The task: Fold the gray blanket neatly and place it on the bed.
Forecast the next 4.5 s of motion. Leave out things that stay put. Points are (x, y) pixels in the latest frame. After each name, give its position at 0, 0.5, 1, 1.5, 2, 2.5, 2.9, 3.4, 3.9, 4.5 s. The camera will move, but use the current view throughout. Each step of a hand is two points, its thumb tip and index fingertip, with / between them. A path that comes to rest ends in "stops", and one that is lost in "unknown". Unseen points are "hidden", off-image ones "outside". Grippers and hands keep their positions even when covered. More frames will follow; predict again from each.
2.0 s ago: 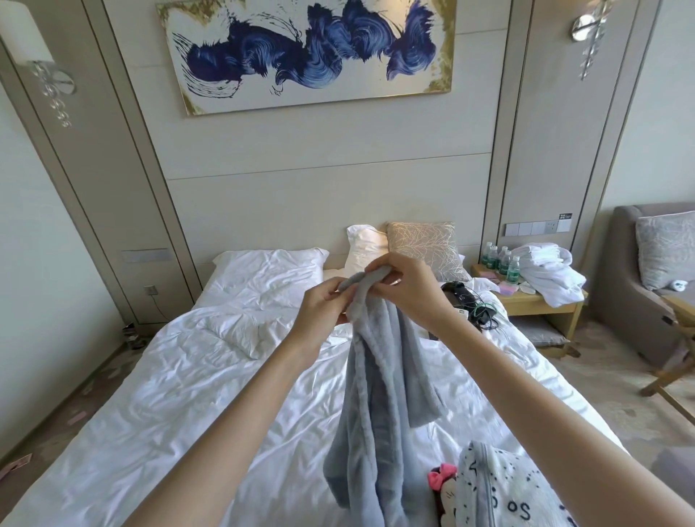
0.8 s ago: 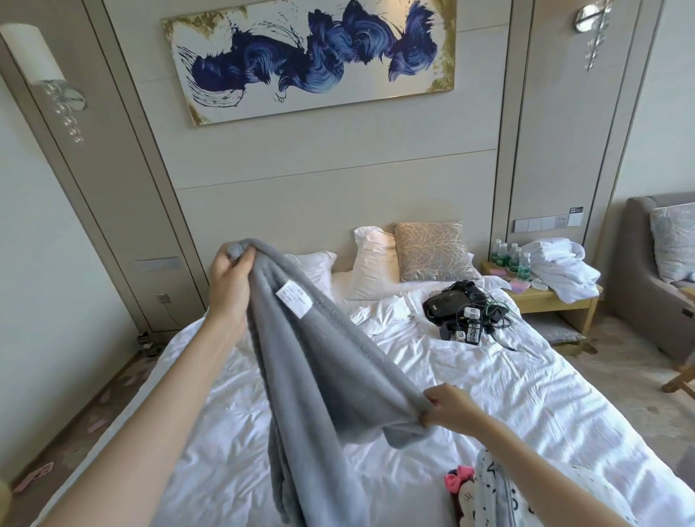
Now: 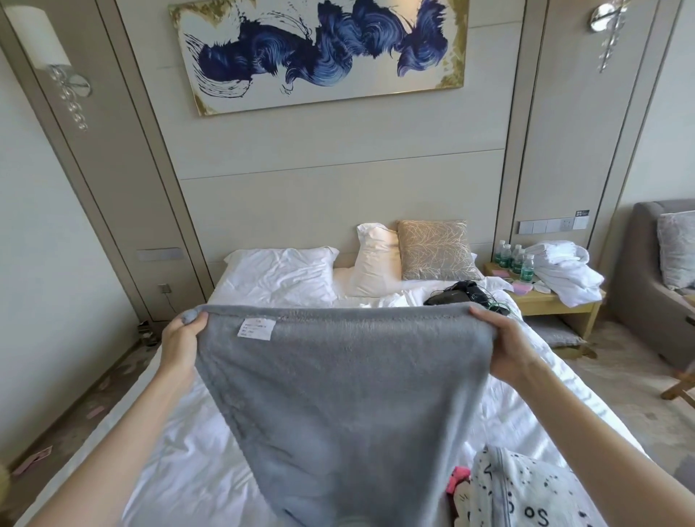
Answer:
gray fleece blanket: (347, 402) (365, 423) (379, 421) (379, 414) (356, 391) (349, 394) (353, 410) (330, 298) (345, 381) outside
left hand: (205, 314)/(211, 313) (343, 313)/(342, 316) (366, 297)/(369, 304) (358, 298)/(361, 294) (320, 281)/(329, 274) (283, 311)/(288, 310) (283, 311)/(283, 306) (269, 197)/(261, 187) (299, 419)/(303, 399) outside
right hand: (464, 309)/(448, 311) (365, 312)/(366, 315) (372, 298)/(376, 317) (398, 329)/(393, 296) (417, 324)/(409, 301) (411, 320)/(403, 310) (397, 306)/(385, 301) (374, 200)/(377, 185) (399, 398)/(402, 377) outside

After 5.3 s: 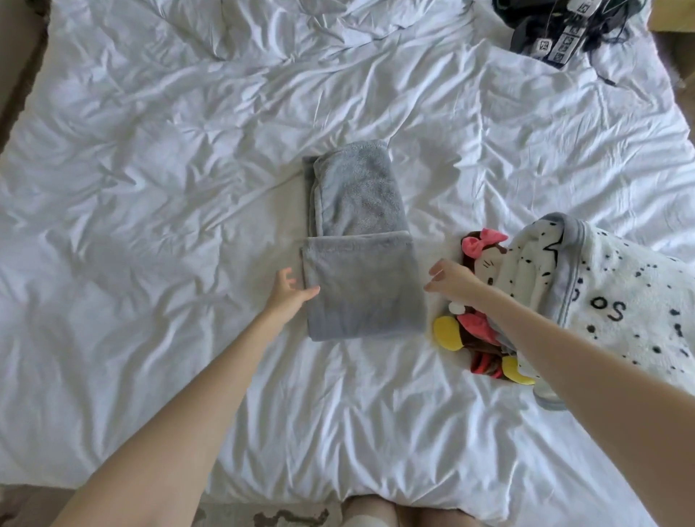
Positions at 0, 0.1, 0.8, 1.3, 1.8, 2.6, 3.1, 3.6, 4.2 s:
gray fleece blanket: (361, 248) (359, 246) (359, 276) (352, 217) (353, 223) (619, 239) (661, 316) (625, 321) (596, 311)
left hand: (318, 287)/(292, 272) (324, 302)/(303, 300) (323, 333)/(309, 335) (300, 197)/(296, 204) (327, 209)/(310, 219) (596, 191)/(560, 189) (631, 271)/(568, 243) (625, 276)/(619, 241) (583, 274)/(579, 244)
right hand: (424, 286)/(433, 274) (413, 303)/(428, 297) (409, 340)/(417, 335) (422, 179)/(430, 182) (383, 211)/(395, 223) outside outside (677, 298)/outside (630, 296)/(663, 270)

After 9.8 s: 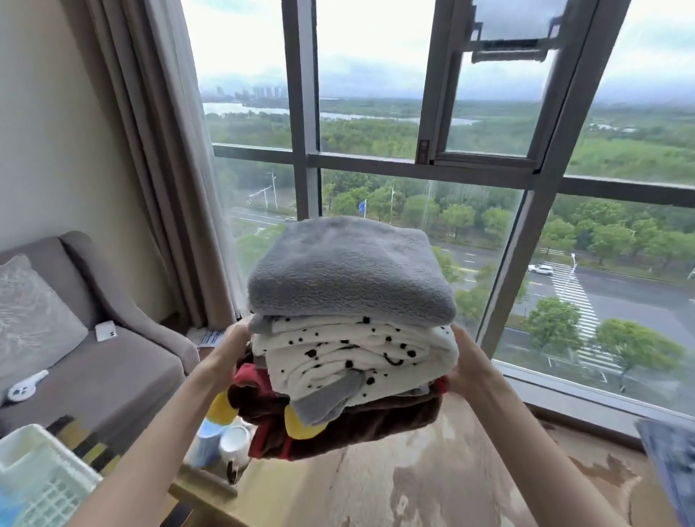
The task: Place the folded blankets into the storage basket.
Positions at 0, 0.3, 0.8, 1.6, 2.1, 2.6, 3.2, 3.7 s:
gray fleece blanket: (350, 272) (346, 212) (352, 192) (328, 221) (325, 268) (314, 297) (322, 307) (319, 314)
white black-spotted blanket: (353, 359) (347, 262) (354, 221) (327, 243) (316, 283) (293, 309) (298, 318) (309, 321)
brown Minnie Mouse blanket: (347, 429) (339, 319) (350, 257) (296, 251) (294, 282) (290, 289) (293, 305) (300, 310)
left hand: (276, 317)/(283, 326) (291, 237)/(299, 247) (316, 212)/(320, 214) (293, 232)/(291, 236) (300, 267)/(299, 266) (291, 289)/(293, 288) (301, 302)/(303, 299) (314, 312)/(310, 314)
right hand: (426, 316)/(410, 316) (398, 244)/(387, 242) (380, 207)/(376, 207) (352, 229)/(353, 221) (343, 271)/(345, 267) (335, 302)/(331, 298) (334, 304)/(333, 309) (325, 311)/(328, 318)

